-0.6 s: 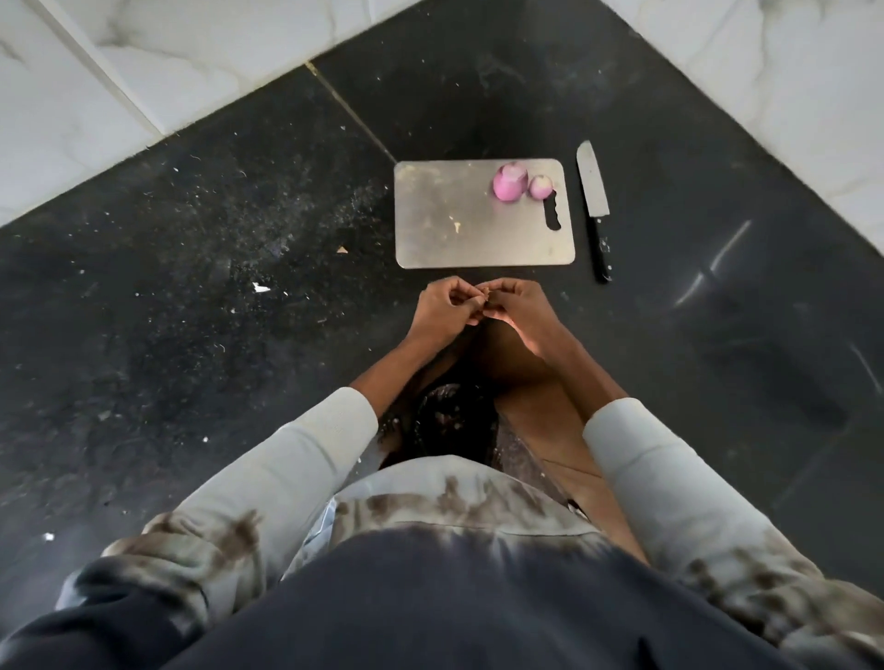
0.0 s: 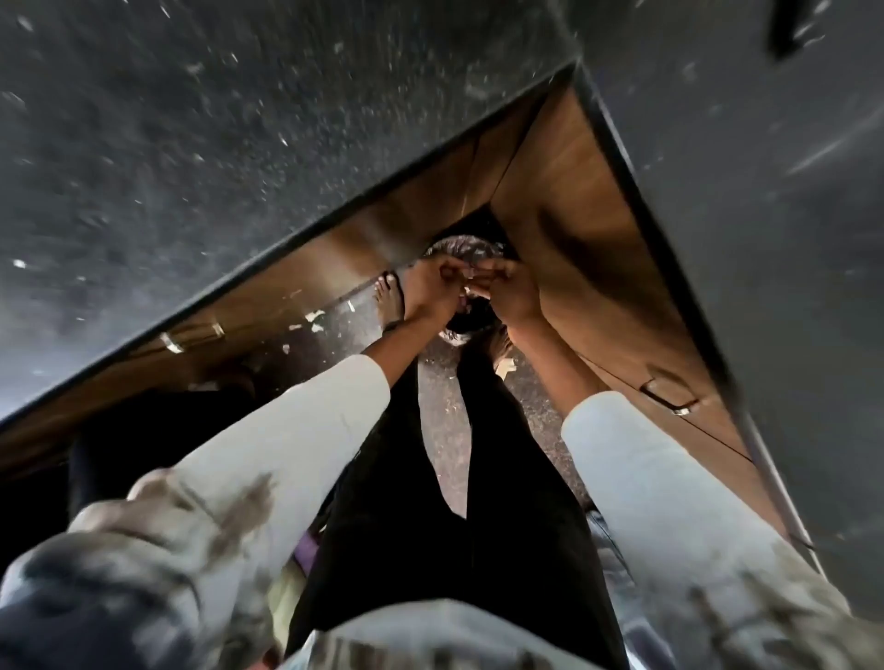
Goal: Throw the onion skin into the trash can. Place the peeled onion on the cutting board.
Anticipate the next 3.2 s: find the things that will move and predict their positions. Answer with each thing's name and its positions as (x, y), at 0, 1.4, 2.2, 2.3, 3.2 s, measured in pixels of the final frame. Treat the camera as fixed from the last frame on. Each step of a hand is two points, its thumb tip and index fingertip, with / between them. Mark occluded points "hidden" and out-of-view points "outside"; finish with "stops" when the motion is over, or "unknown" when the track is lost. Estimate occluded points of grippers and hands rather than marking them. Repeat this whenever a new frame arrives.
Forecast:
left hand: (458, 279)/(466, 273) outside outside outside outside
right hand: (482, 286)/(463, 277) outside outside outside outside

